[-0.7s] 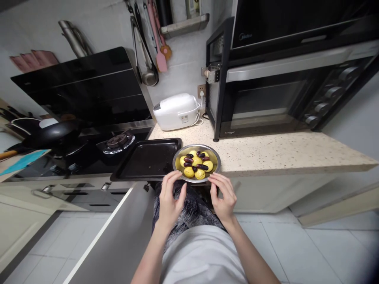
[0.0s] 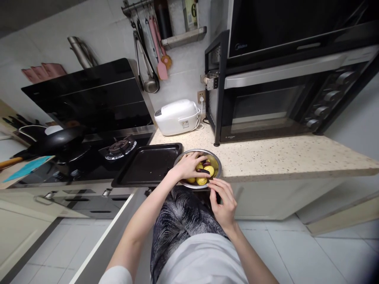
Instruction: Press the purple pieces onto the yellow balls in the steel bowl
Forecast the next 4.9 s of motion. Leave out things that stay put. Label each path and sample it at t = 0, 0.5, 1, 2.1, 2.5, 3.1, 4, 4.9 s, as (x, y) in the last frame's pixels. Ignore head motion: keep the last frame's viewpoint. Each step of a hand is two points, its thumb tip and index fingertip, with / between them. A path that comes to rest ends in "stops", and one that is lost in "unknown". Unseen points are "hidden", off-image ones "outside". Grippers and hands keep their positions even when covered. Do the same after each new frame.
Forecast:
bunch of purple pieces: hidden hidden (195, 156) (187, 170) (181, 166) (132, 171) (130, 177) (130, 177)
long purple piece: (204, 171) (204, 171) hidden (197, 173) (194, 170) hidden hidden hidden
left hand: (209, 178)/(209, 160) (211, 176)/(208, 169) (202, 156)/(203, 154) (185, 178)/(189, 168) (187, 171)/(187, 167) (138, 173)/(137, 170) (187, 174)/(183, 174) (186, 179)/(184, 172)
right hand: (213, 190)/(206, 187) (214, 189)/(206, 186) (213, 190)/(206, 186) (198, 175)/(196, 173) (196, 171)/(194, 170) (142, 179)/(142, 178) (191, 159)/(195, 162) (192, 158)/(195, 162)

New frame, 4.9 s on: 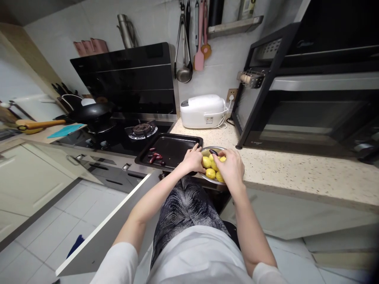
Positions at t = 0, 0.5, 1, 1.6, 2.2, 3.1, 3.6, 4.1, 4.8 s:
steel bowl: (218, 165) (218, 165) (218, 165) (219, 165) (199, 141) (179, 136) (174, 141) (178, 140) (216, 143)
dark purple piece: (214, 153) (198, 157) hidden hidden hidden hidden hidden hidden hidden
left hand: (204, 173)/(203, 166) (180, 155)/(180, 152) (154, 161)/(155, 160) (211, 166)/(210, 156) (208, 144)/(194, 130) (181, 139)/(174, 132) unknown
right hand: (216, 154)/(217, 158) (199, 158)/(200, 161) (168, 164)/(170, 164) (236, 168)/(239, 169) (213, 141)/(214, 133) (185, 144)/(179, 128) (180, 150)/(170, 137) (184, 146)/(173, 134) (234, 148)/(229, 148)

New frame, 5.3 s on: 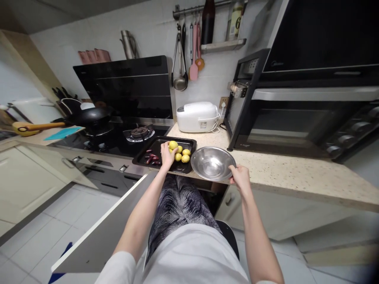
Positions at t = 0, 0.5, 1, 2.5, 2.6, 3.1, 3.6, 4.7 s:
yellow ball: (173, 145) (198, 165) (217, 164) (212, 167) stops
yellow ball: hidden (191, 174) (194, 185) (196, 186) (196, 185) (199, 184) (221, 163) (219, 164)
left hand: (176, 149)/(172, 144) (197, 171)/(196, 160) (202, 184)/(197, 170) (203, 188)/(198, 174) (201, 187)/(195, 173) (201, 189)/(194, 173) (208, 192)/(209, 175) (207, 193)/(209, 175)
right hand: (228, 166)/(228, 171) (225, 169)/(225, 162) (212, 168)/(214, 158) (209, 185)/(199, 174) (206, 193)/(194, 179) (203, 192)/(197, 177) (220, 168)/(220, 159) (223, 168)/(215, 159)

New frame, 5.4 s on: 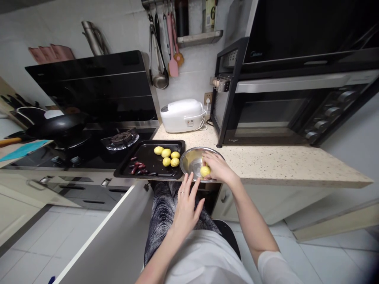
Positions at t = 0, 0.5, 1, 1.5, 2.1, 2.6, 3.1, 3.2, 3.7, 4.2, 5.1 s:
yellow ball: (205, 171) (204, 170) (207, 165) (209, 164) stops
yellow ball: (175, 162) (175, 162) (175, 162) (175, 162) (175, 162) (179, 156) (191, 161) (191, 161) (193, 162) (194, 164) (194, 167)
right hand: (206, 178)/(202, 167) (206, 174)/(201, 166) (211, 168)/(204, 163) (217, 165)/(208, 162) (210, 179)/(204, 177) (212, 181)/(208, 180) (212, 181)/(207, 180) (212, 181)/(207, 180) (212, 181)/(207, 179) (208, 177)/(206, 176) (207, 171)/(206, 166)

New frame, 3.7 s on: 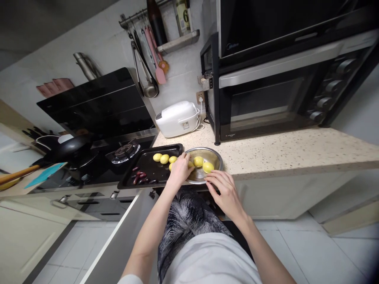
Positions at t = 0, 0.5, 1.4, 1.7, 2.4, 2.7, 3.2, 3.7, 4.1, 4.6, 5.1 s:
yellow ball: (171, 166) (171, 166) (171, 166) (172, 166) (173, 166) (188, 174) (202, 174) (211, 172) (209, 173) (206, 171) (206, 170)
left hand: (192, 167)/(192, 159) (201, 164)/(206, 158) (199, 163)/(197, 156) (176, 157)/(179, 153) (173, 169)/(170, 164) (186, 178)/(183, 171) (200, 177)/(198, 172) (210, 174)/(208, 169) (206, 172)/(204, 171) (190, 165)/(197, 164) (174, 166)/(176, 160)
right hand: (208, 182)/(204, 181) (204, 178)/(204, 178) (204, 172)/(203, 167) (205, 175)/(203, 170) (204, 177)/(201, 174) (196, 184)/(189, 176) (201, 180)/(197, 169) (212, 178)/(211, 172) (210, 181)/(207, 174) (202, 180)/(200, 173) (202, 179)/(200, 174)

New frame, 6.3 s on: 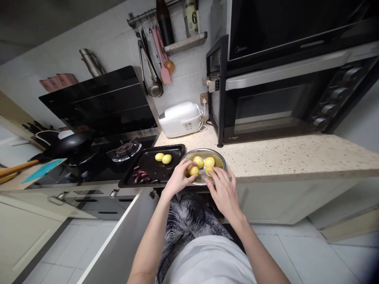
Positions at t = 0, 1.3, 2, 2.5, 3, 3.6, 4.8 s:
yellow ball: (167, 159) (167, 159) (168, 158) (193, 158) (204, 169) (204, 169) (207, 174)
left hand: (197, 175)/(199, 168) (186, 165)/(189, 163) (167, 163)/(170, 157) (195, 162)/(193, 155) (204, 175)/(211, 165) (203, 173)/(209, 162) (208, 177)/(208, 171)
right hand: (206, 179)/(206, 172) (207, 178)/(208, 171) (207, 178)/(207, 171) (208, 178)/(208, 170) (214, 177)/(210, 169) (211, 175)/(208, 175) (218, 177)/(212, 171)

